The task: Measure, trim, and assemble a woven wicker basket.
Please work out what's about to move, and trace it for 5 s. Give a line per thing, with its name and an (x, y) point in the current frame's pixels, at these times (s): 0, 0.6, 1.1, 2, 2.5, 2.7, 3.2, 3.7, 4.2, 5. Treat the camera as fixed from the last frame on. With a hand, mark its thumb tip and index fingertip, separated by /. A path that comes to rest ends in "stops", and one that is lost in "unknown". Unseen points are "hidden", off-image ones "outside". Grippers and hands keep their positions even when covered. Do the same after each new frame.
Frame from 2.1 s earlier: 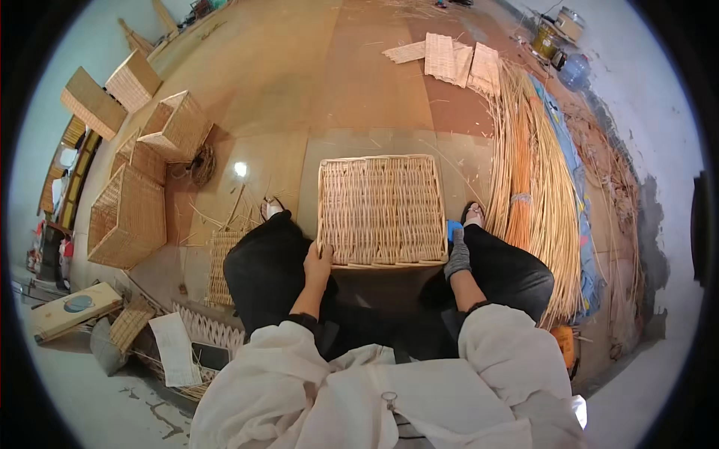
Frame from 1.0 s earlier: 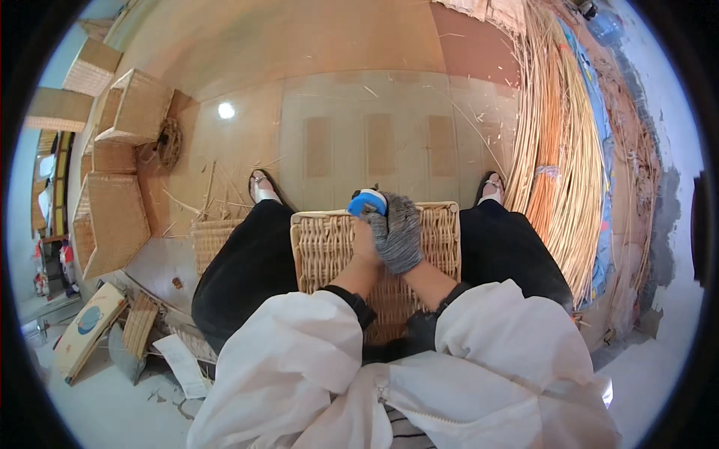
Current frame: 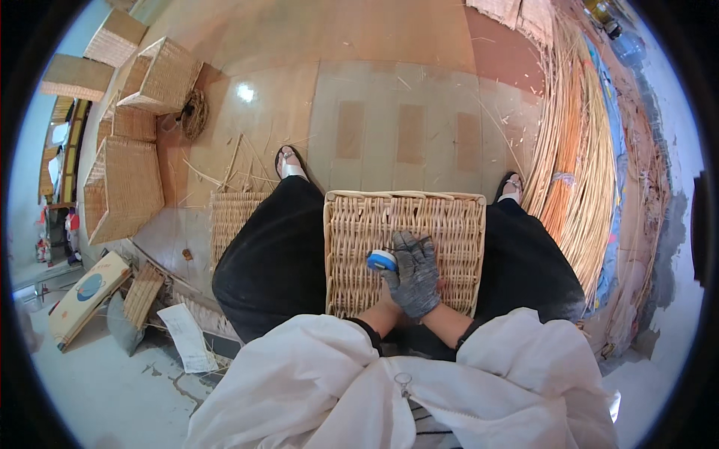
square wicker basket: (403, 254) (408, 250) (410, 253) (396, 249) (400, 147) (381, 138) (393, 207) (395, 214) (407, 218) (406, 217)
blue tape measure: (382, 262) (360, 180) (364, 191) (485, 213) (533, 153) (511, 167) (479, 219) (558, 202) (473, 125) (497, 138)
left hand: (416, 259)/(412, 239) (409, 208)/(402, 187) unknown
right hand: (386, 271)/(398, 240) (366, 192)/(378, 174) (370, 202)/(380, 189) (490, 203)/(482, 213) (533, 168)/(515, 156) (519, 178)/(512, 166) (469, 215)/(460, 217) (549, 213)/(553, 188) (462, 124)/(479, 126) (493, 134)/(499, 134)

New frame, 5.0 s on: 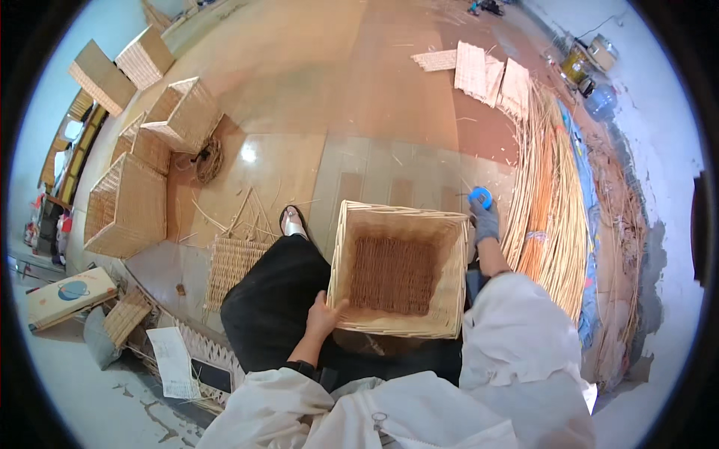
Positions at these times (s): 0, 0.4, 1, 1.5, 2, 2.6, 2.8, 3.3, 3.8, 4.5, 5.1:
blue tape measure: (480, 199) (418, 339) (454, 324) (525, 278) (521, 293) (436, 319) (477, 318) (480, 324) (477, 314) stops
left hand: (342, 304)/(334, 296) (405, 333)/(416, 337) (330, 331)/(328, 317) unknown
right hand: (476, 195)/(481, 196) (416, 340)/(423, 329) (451, 327)/(453, 319) (546, 275)/(541, 278) (521, 281)/(515, 282) (428, 319)/(436, 313) (469, 320)/(471, 310) (475, 326)/(473, 318) (468, 315)/(473, 303) (468, 308)/(468, 296) (469, 315)/(470, 308)

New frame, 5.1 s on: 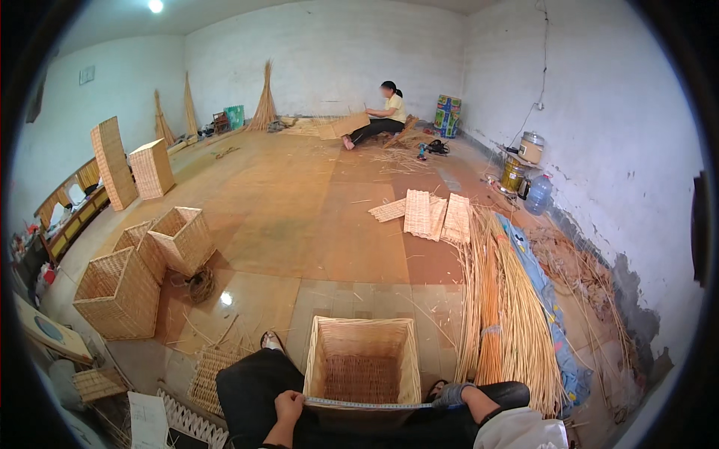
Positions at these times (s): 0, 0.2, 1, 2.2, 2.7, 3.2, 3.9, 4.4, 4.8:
blue tape measure: (443, 402) (443, 402) (439, 402) (440, 403) (440, 402) (442, 401) (450, 407) (450, 391) (430, 334)
left hand: (301, 398)/(300, 399) (301, 397)/(299, 398) (304, 399)/(302, 399) (305, 402)/(302, 404) (303, 400)/(302, 401) (304, 400)/(303, 398) (295, 397)/(294, 399) (290, 368)/(288, 370) (290, 321)/(289, 326)
right hand: (434, 407)/(435, 404) (432, 405)/(434, 401) (436, 406)/(434, 405) (432, 408)/(431, 404) (433, 407)/(428, 404) (439, 405)/(430, 406) (435, 409)/(435, 409) (437, 392)/(434, 391) (425, 333)/(425, 331)

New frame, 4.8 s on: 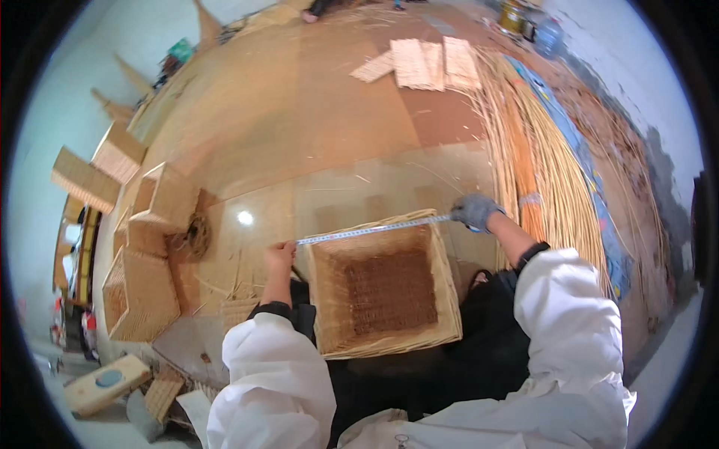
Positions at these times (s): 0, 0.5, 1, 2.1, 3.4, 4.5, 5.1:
square wicker basket: (382, 286) (382, 286) (391, 280) (363, 284) (363, 284) (363, 284) (370, 289)
blue tape measure: (470, 220) (479, 216) (459, 273) (509, 292) (490, 297) (444, 207) (480, 224)
left hand: (297, 240)/(298, 245) (318, 246)/(308, 241) (335, 317)/(332, 319) (314, 333)/(316, 335) (324, 342)/(322, 344) (305, 259)/(296, 259) (299, 279)/(305, 281)
right hand: (463, 219)/(462, 215) (466, 212)/(469, 209) (442, 257)/(442, 257) (481, 295)/(489, 293) (467, 302)/(466, 298) (431, 206)/(435, 202) (461, 211)/(459, 208)

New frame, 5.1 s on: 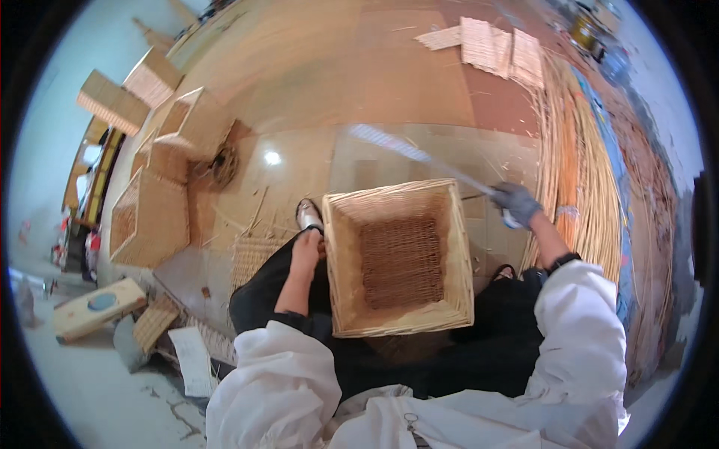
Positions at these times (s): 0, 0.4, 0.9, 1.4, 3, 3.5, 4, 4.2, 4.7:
square wicker basket: (398, 258) (393, 260) (399, 242) (423, 232) (430, 220) (423, 223) (413, 227) (427, 223) (411, 230)
blue tape measure: (511, 216) (561, 273) (591, 245) hidden hidden hidden hidden hidden hidden
wooden mallet with dark handle: hidden hidden hidden hidden (620, 225) (518, 26) (415, 124) (458, 135) (422, 150)
left hand: (314, 231)/(320, 235) (354, 305)/(349, 301) (330, 273)/(328, 267) (315, 245)/(315, 244) (338, 245)/(335, 240) (352, 246)/(352, 236) (359, 255)/(360, 242) (369, 248)/(370, 234) (354, 256)/(355, 243)
right hand: (496, 198)/(494, 194) (557, 257)/(561, 258) (587, 236)/(588, 233) (559, 297)/(563, 297) (561, 208)/(556, 201) (528, 65)/(524, 74) (431, 144)/(427, 129) (446, 148)/(442, 139) (430, 167)/(436, 171)

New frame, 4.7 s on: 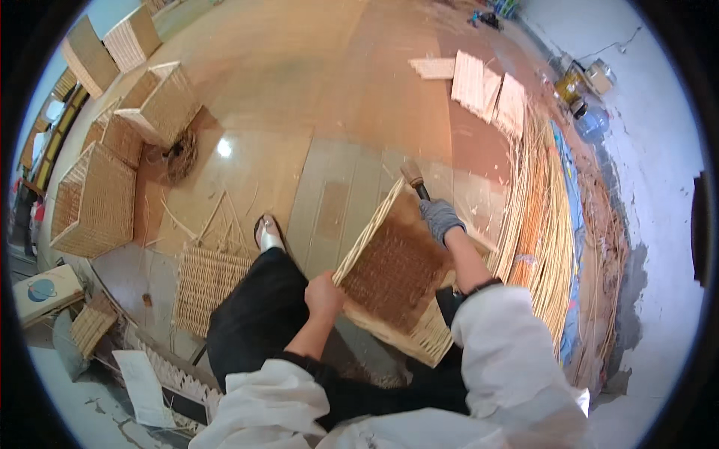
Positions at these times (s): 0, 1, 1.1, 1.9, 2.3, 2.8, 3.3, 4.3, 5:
square wicker basket: (407, 273) (375, 260) (376, 260) (365, 266) (363, 265) (381, 247) (389, 245) (398, 290) (396, 300)
wooden mallet with dark handle: (418, 183) (460, 285) (459, 285) (577, 200) (577, 189) (519, 230) hidden hidden hidden
left hand: (332, 285)/(333, 270) (343, 311)/(334, 307) (322, 298)/(309, 292) (295, 307)/(291, 298) (295, 306)/(290, 300) (320, 304)/(317, 299) (327, 296)/(323, 293) (331, 321)/(321, 316) (324, 325)/(318, 317)
right hand: (424, 203)/(426, 206) (460, 304)/(459, 301) (455, 306)/(454, 304) (551, 227)/(541, 228) (551, 214)/(535, 205) (519, 260)/(511, 263) (536, 334)/(528, 345) (449, 246)/(458, 231) (450, 265)/(459, 257)

